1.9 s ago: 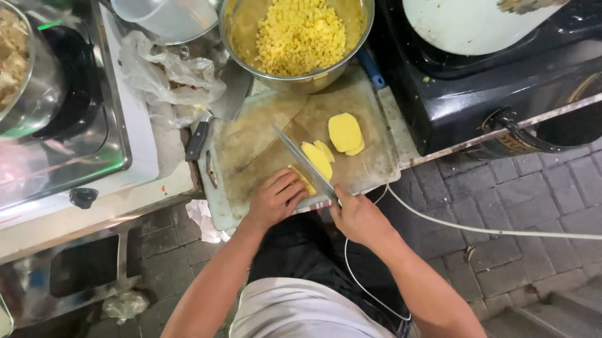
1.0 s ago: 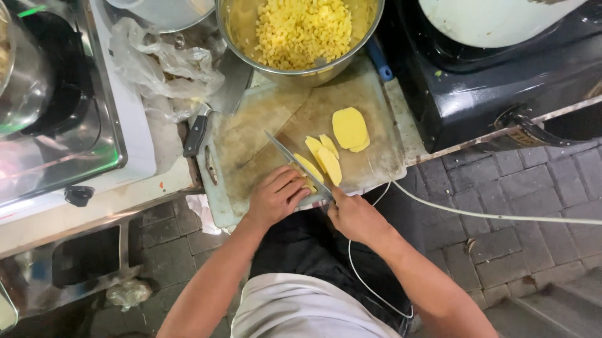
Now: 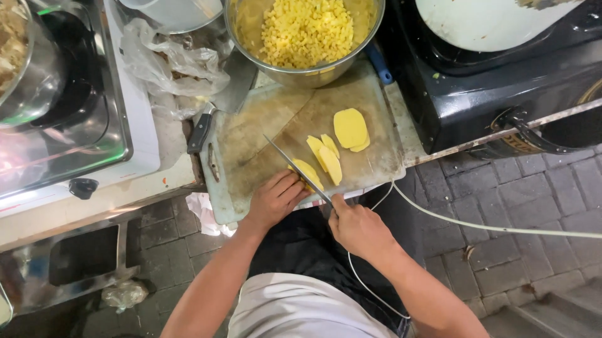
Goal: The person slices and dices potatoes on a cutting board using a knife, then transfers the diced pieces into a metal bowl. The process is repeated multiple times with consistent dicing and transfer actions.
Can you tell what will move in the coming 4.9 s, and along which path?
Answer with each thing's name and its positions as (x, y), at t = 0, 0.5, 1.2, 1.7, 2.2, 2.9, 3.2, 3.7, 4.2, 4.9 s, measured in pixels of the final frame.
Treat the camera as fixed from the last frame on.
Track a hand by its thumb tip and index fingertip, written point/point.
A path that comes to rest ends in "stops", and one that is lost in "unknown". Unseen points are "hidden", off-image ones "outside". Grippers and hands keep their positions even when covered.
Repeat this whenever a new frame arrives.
long kitchen knife: (307, 179) (304, 178) (306, 181) (297, 176) (317, 174) (320, 160) (356, 152) (371, 189) (352, 190) (342, 196)
potato strips and cubes: (304, 177) (305, 171) (307, 173) (303, 171) (310, 172) (315, 177) (315, 176) (318, 175) (318, 174) (309, 178)
left hand: (309, 189)/(305, 187) (307, 187)/(304, 184) (304, 189)/(303, 188) (303, 191)/(304, 187) (306, 187)/(308, 186) (311, 177)/(317, 173) (309, 175)/(321, 169) (311, 186)/(324, 168) (313, 188)/(318, 171) (310, 191)/(305, 173)
right hand: (334, 214)/(338, 214) (330, 211)/(333, 207) (332, 217)/(333, 210) (322, 206)/(326, 205) (340, 208)/(349, 208) (342, 200)/(348, 193) (371, 203)/(382, 192) (378, 241)/(388, 231) (364, 240)/(371, 229) (354, 238)/(360, 227)

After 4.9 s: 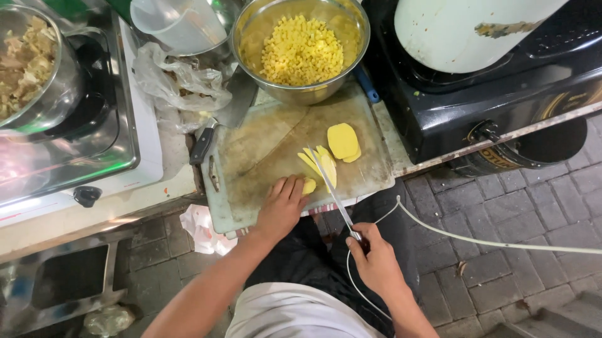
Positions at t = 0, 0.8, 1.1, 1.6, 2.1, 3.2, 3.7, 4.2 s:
long kitchen knife: (338, 202) (336, 197) (330, 199) (332, 210) (333, 209) (322, 192) (316, 187) (314, 180)
left hand: (307, 199)/(303, 181) (313, 193)/(305, 184) (314, 199)/(304, 185) (312, 201)/(310, 193) (312, 204)/(312, 194) (308, 196)/(305, 191) (308, 192)/(306, 187) (307, 199)/(305, 194)
right hand: (350, 241)/(355, 232) (350, 230)/(349, 213) (345, 236)/(343, 219) (343, 238)/(339, 222) (347, 240)/(344, 223) (347, 232)/(336, 204) (340, 226)/(329, 197) (339, 219)/(331, 213)

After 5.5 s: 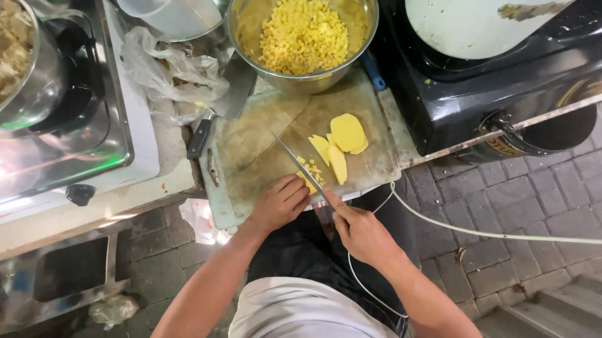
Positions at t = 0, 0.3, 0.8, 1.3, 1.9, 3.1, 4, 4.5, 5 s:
long kitchen knife: (310, 178) (311, 181) (302, 171) (303, 179) (299, 175) (296, 175) (294, 177) (299, 182) (290, 176)
left hand: (312, 196)/(309, 192) (313, 192)/(310, 191) (312, 191)/(309, 188) (311, 195)/(309, 192) (310, 191)/(308, 187) (307, 192)/(303, 189) (303, 196)/(299, 193) (306, 197)/(300, 194) (300, 199)/(296, 189)
right hand: (338, 215)/(327, 192) (337, 219)/(326, 193) (327, 206)/(318, 188) (332, 216)/(321, 193) (327, 210)/(315, 189) (322, 209)/(310, 187) (322, 216)/(312, 198) (320, 212)/(308, 187) (310, 204)/(296, 177)

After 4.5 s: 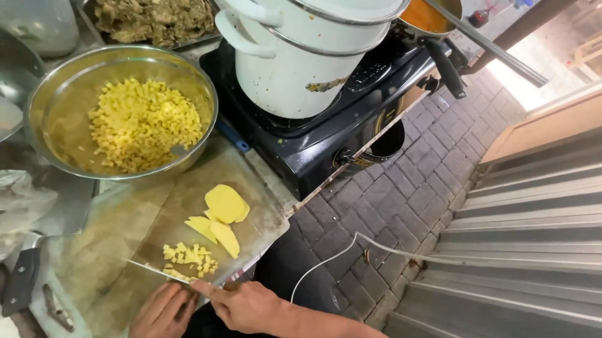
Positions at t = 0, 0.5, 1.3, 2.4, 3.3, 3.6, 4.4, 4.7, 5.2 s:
long kitchen knife: (183, 279) (169, 279) (157, 282) (149, 279) (153, 282) (143, 281) (169, 291) (163, 286) (152, 292)
potato strips and cubes: (189, 261) (186, 266) (175, 274) (172, 281) (174, 273) (173, 279) (183, 268) (183, 267) (180, 273)
left hand: (196, 293)/(188, 292) (190, 296)/(182, 288) (179, 299)/(170, 298) (178, 305)/(167, 304) (175, 300)/(168, 300) (175, 306)/(166, 305) (183, 304)/(174, 301) (181, 302)/(172, 299) (181, 316)/(170, 307)
right hand: (217, 301)/(196, 279) (202, 299)/(177, 276) (208, 304)/(184, 284) (196, 304)/(176, 281) (196, 300)/(176, 283) (194, 302)/(170, 281) (205, 315)/(180, 291) (199, 310)/(174, 285) (200, 314)/(172, 292)

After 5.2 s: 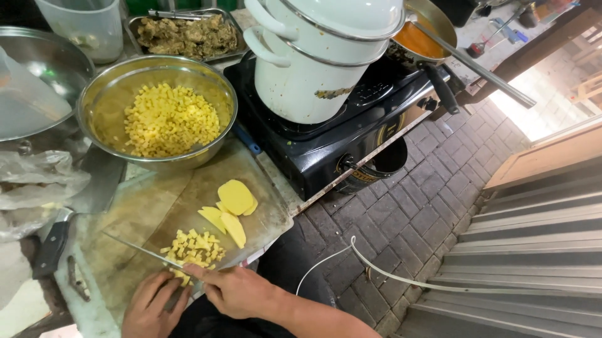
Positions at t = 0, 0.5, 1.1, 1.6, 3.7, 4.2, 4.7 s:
long kitchen knife: (169, 262) (162, 264) (157, 266) (153, 260) (173, 255) (178, 258) (181, 249)
left hand: (189, 293)/(181, 282) (177, 288)/(171, 285) (180, 282)/(173, 278) (178, 287)/(172, 283) unknown
right hand: (209, 286)/(186, 265) (205, 286)/(182, 264) (201, 289)/(183, 270) (198, 279)/(176, 260) (221, 279)/(224, 261) (220, 283)/(226, 266) (233, 278)/(237, 264)

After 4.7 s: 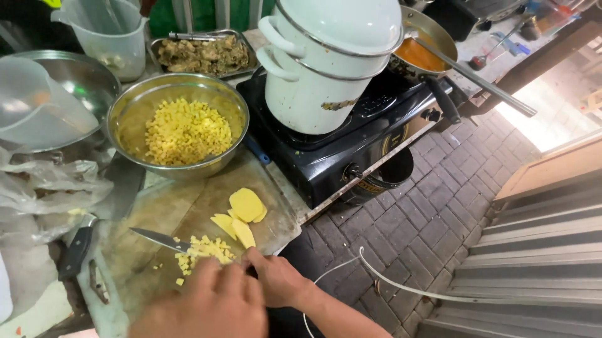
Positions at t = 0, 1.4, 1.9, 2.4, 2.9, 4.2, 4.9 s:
long kitchen knife: (198, 252) (241, 129) (288, 216) (266, 254) (277, 259) (225, 255) (195, 267)
potato strips and cubes: (204, 255) (204, 255) (204, 255) (204, 255) (204, 255) (214, 240) (188, 246)
left hand: (229, 321)/(217, 282) (218, 119)/(230, 111) (195, 104)/(176, 119) (169, 112)/(177, 93) (177, 235)/(150, 207) (225, 241)/(210, 228) (189, 249)/(186, 237)
right hand: (246, 281)/(249, 267) (261, 162)/(273, 157) (320, 249)/(340, 246) (301, 289)/(317, 285) (302, 285)/(293, 272) (237, 279)/(229, 262) (206, 296)/(195, 288)

